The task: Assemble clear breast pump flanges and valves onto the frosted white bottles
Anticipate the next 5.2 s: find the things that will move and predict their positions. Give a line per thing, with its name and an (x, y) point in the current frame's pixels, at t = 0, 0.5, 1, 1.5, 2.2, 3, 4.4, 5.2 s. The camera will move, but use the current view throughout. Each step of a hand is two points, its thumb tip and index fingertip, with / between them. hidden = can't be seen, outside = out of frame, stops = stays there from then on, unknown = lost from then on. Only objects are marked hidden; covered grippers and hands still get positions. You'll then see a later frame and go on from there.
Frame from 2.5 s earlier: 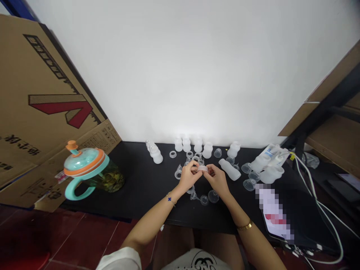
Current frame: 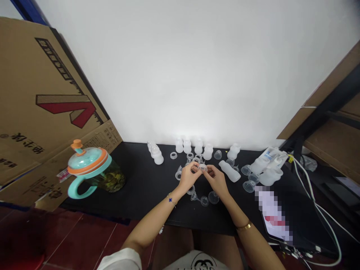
left hand: (201, 171)/(200, 168) (201, 167)/(200, 166) (202, 167)/(202, 165) (203, 168)/(203, 166) (199, 163)/(203, 163) (200, 164)/(203, 167) (198, 164)/(200, 169) (203, 169)/(201, 165)

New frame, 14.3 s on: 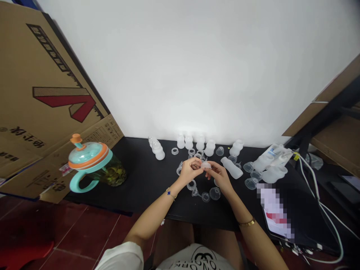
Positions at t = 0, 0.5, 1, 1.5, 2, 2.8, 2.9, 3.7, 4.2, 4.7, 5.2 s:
left hand: (205, 168)/(202, 166) (207, 167)/(201, 166) (206, 166)/(200, 166) (204, 166)/(199, 167) (203, 166)/(198, 166) (204, 166)/(200, 164) (203, 166)/(200, 164) (202, 164)/(205, 159) (204, 166)/(203, 162) stops

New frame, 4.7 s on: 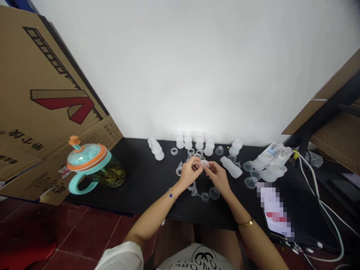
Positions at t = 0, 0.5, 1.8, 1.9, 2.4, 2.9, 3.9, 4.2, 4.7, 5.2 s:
left hand: (202, 166)/(201, 163) (202, 166)/(201, 163) (205, 167)/(204, 162) (205, 167)/(204, 163) (201, 161)/(200, 157) (199, 159)/(202, 162) (203, 162)/(203, 164) stops
right hand: (204, 166)/(205, 167) (204, 166)/(205, 168) (205, 167)/(205, 163) (205, 167)/(205, 163) (203, 168)/(207, 158) (204, 167)/(204, 162) (206, 164)/(205, 166) (206, 165)/(206, 167) (206, 164)/(207, 167) (205, 165)/(207, 163)

